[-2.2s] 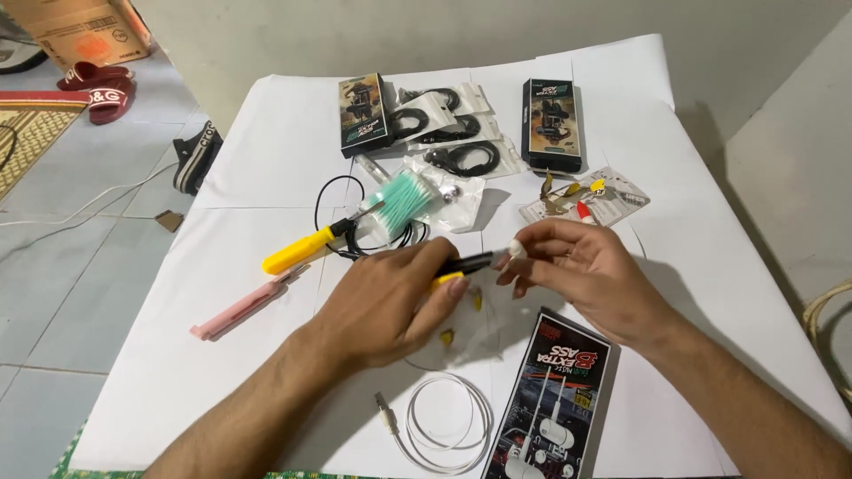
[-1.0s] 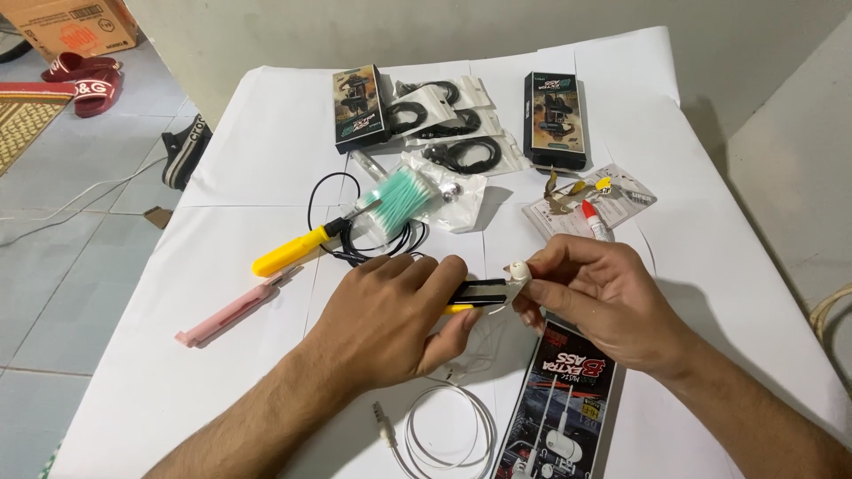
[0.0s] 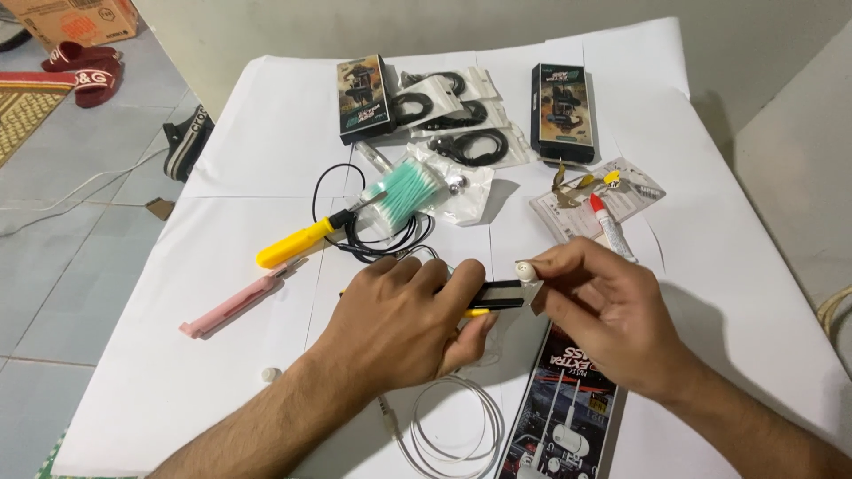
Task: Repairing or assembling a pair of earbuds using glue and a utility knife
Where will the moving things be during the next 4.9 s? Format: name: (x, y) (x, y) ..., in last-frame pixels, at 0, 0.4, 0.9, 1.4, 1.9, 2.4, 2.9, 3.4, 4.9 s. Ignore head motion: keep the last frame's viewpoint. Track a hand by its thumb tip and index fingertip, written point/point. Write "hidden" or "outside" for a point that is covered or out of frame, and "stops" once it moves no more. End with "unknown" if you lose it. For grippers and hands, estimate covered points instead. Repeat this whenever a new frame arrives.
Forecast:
white wired earphones: (527, 273) (529, 285) (531, 291) (532, 283) stops

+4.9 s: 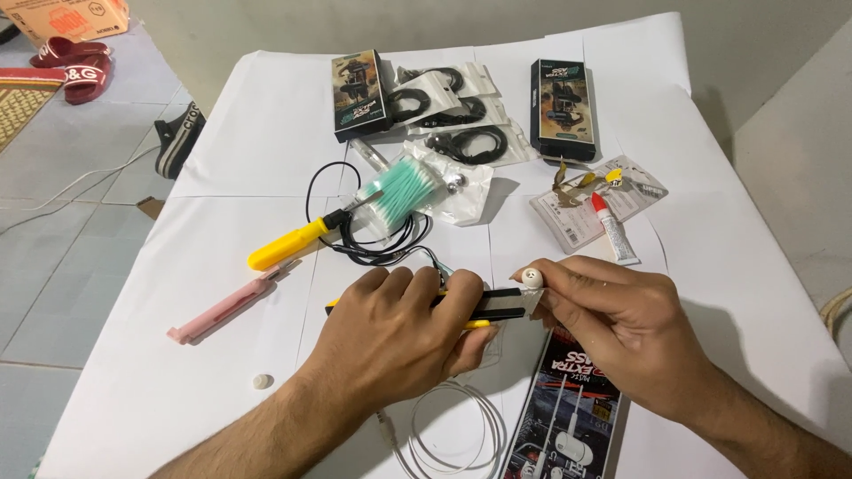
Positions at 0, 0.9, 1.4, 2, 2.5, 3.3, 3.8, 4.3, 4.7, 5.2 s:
yellow and black utility knife: (459, 307) (460, 315) (460, 319) (456, 313) (456, 311) (460, 310) (448, 290) (387, 220) (411, 243) (432, 261)
white wired earphones: (531, 279) (534, 291) (541, 297) (542, 288) (545, 283) (540, 277) (536, 262) (530, 255) (540, 239) (536, 263)
left hand: (492, 317)/(453, 287) (497, 326)/(457, 295) (499, 332)/(457, 302) (500, 328)/(456, 294) (505, 324)/(458, 292) (508, 317)/(460, 295) (478, 299)/(446, 286) (413, 223)/(400, 211) (430, 255)/(416, 233) (454, 271)/(449, 239)
right hand: (557, 311)/(535, 273) (554, 319)/(520, 293) (557, 322)/(523, 294) (565, 320)/(542, 277) (563, 315)/(539, 268) (557, 314)/(543, 266) (551, 299)/(539, 256) (538, 271)/(533, 245) (548, 257)/(541, 236) (543, 284)/(529, 251)

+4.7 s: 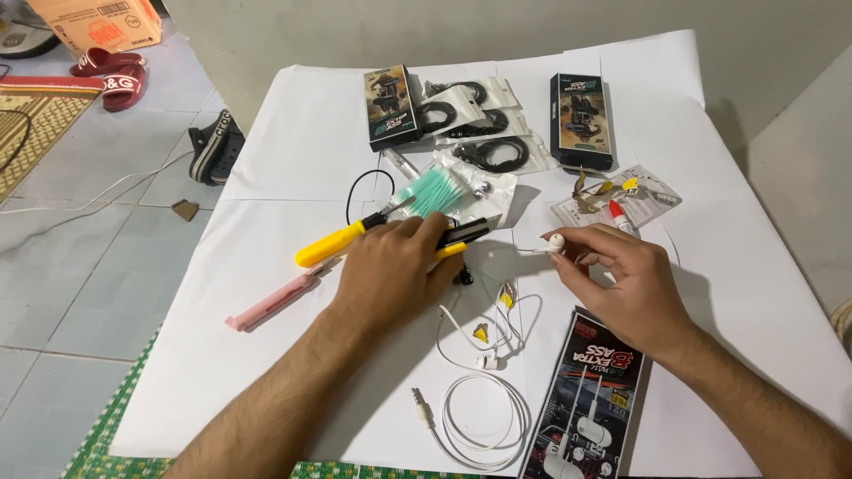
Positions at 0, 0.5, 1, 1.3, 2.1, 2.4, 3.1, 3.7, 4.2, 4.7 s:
yellow and black utility knife: (437, 245) (457, 261) (504, 247) (494, 236) (483, 264) (484, 277) (488, 291) (486, 289) (484, 291) (482, 298)
white wired earphones: (555, 243) (552, 265) (510, 317) (538, 253) (545, 272) (553, 278) (558, 291) (561, 294) (563, 296) (555, 299)
left hand: (454, 256)/(441, 236) (476, 271)/(472, 241) (545, 267)/(521, 264) (538, 252)/(526, 257) (509, 268)/(497, 272) (514, 283)/(499, 275) (524, 297)/(494, 293) (523, 293)/(492, 293) (523, 297)/(495, 288) (524, 307)/(488, 296)
right hand: (563, 259)/(556, 240) (558, 284)/(546, 254) (548, 288)/(537, 267) (548, 275)/(532, 246) (558, 302)/(534, 285) (561, 304)/(537, 288) (561, 311)/(539, 301) (565, 311)/(538, 303) (567, 316)/(535, 299) (567, 325)/(539, 319)

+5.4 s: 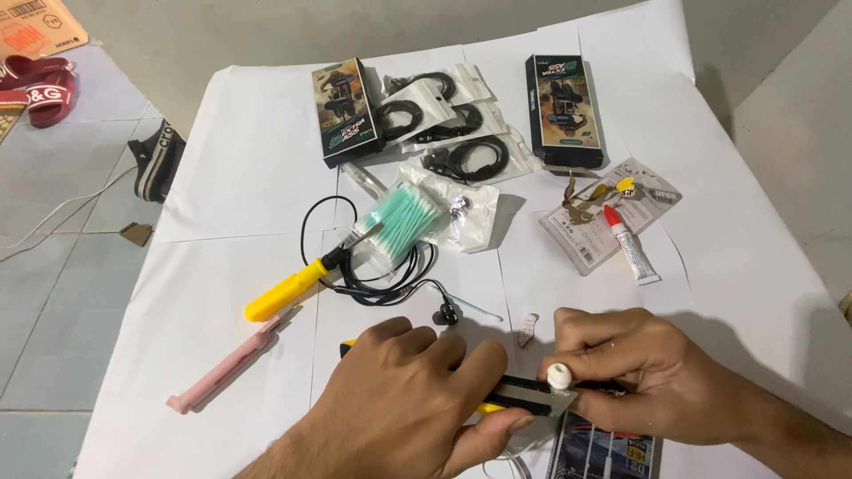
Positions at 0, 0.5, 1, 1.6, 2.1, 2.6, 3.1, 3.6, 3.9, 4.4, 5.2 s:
yellow and black utility knife: (473, 386) (474, 390) (474, 395) (465, 389) (460, 383) (384, 273) (375, 297) (372, 299) (370, 302) (372, 305) (321, 354)
white wired earphones: (559, 377) (562, 384) (565, 392) (550, 379) (544, 370) (560, 267) (530, 276) (492, 418) (489, 414) (489, 410) (506, 338)
left hand: (523, 409)/(485, 365) (520, 411)/(479, 377) (519, 417)/(475, 390) (514, 409)/(465, 380) (513, 399)/(465, 367) (430, 265)/(388, 248) (442, 287)/(405, 257) (441, 285)/(404, 258) (442, 288)/(405, 254) (422, 260)/(395, 236) (495, 381)/(497, 372)
right hand: (578, 407)/(533, 393) (571, 414)/(533, 402) (569, 426)/(537, 413) (564, 407)/(574, 418) (560, 401)/(562, 407) (567, 293)/(562, 266) (564, 296)/(559, 277) (510, 439)/(491, 391) (514, 433)/(499, 412) (517, 416)/(510, 408) (538, 358)/(540, 353)

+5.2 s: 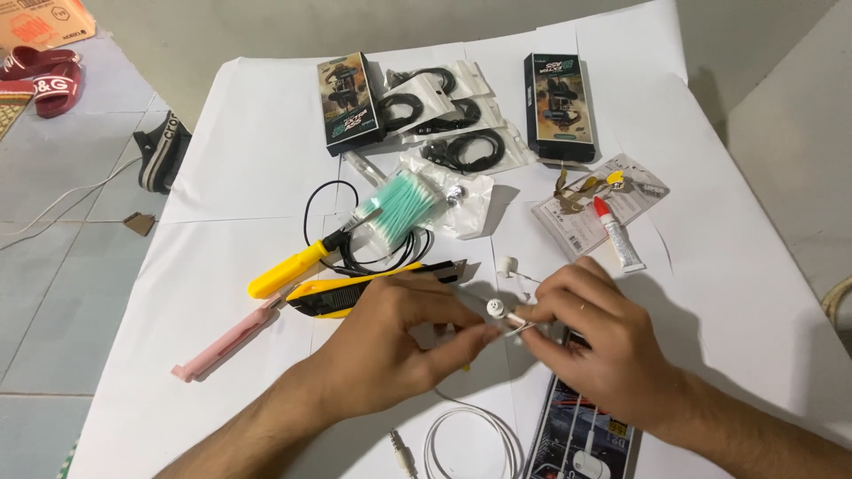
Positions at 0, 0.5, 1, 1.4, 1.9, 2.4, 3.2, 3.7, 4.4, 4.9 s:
white wired earphones: (498, 310) (490, 305) (445, 258) (430, 242) (457, 263) (455, 259) (464, 271) (475, 280) stops
teal cotton swab: (471, 295) (471, 295) (471, 295) (471, 295) (476, 293) (480, 290) (526, 265) (510, 287) stops
left hand: (486, 346)/(488, 340) (497, 334)/(499, 315) (450, 270)/(438, 251) (438, 258)/(424, 231) (451, 281)/(451, 251) (452, 278)/(451, 248) (462, 285)/(459, 263) (464, 297)/(476, 261) stops
right hand: (528, 332)/(529, 326) (514, 343)/(510, 297) (632, 212)/(638, 194) (522, 318)/(526, 311) (493, 312)/(495, 306) (501, 296)/(501, 288) (564, 288)/(529, 254) (538, 302)/(530, 288) (542, 292)/(535, 278) (540, 296)/(531, 284)

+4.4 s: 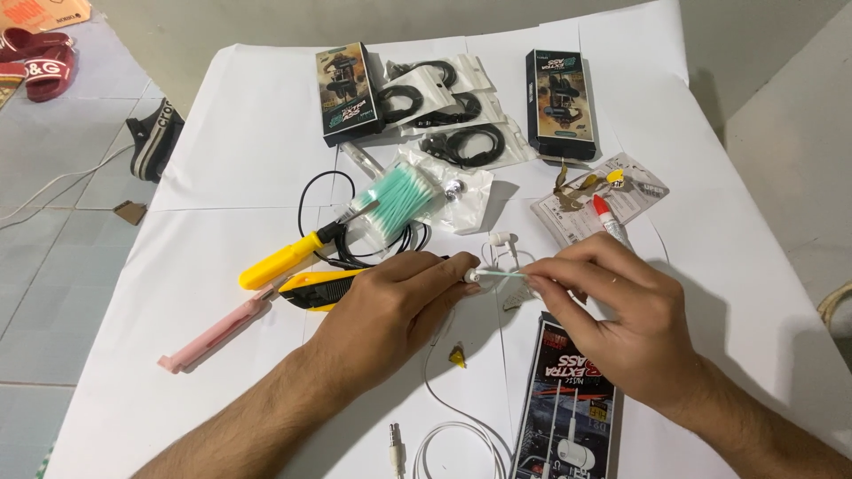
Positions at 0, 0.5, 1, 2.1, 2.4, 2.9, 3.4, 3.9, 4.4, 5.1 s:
white wired earphones: (471, 275) (471, 275) (471, 276) (475, 279) (469, 272) (473, 275) (474, 275) (470, 272) (479, 281) (512, 283)
teal cotton swab: (507, 274) (506, 279) (507, 280) (509, 280) (507, 282) (507, 283) (509, 285) (506, 285) (551, 267) hidden
left hand: (461, 291)/(473, 261) (460, 290)/(472, 261) (463, 290)/(473, 263) (469, 297)/(476, 268) (465, 290)/(464, 266) (471, 296)/(465, 276) (472, 298)/(464, 277) (472, 297)/(464, 278) (473, 302)/(468, 278) (450, 272)/(458, 264)
right hand: (540, 288)/(533, 273) (537, 291)/(528, 279) (536, 292)/(530, 277) (537, 294)/(526, 279) (539, 296)/(527, 279) (538, 298)/(525, 281) (534, 302)/(524, 284) (535, 303)/(525, 283) (573, 250)/(575, 243) (540, 257)/(542, 244)

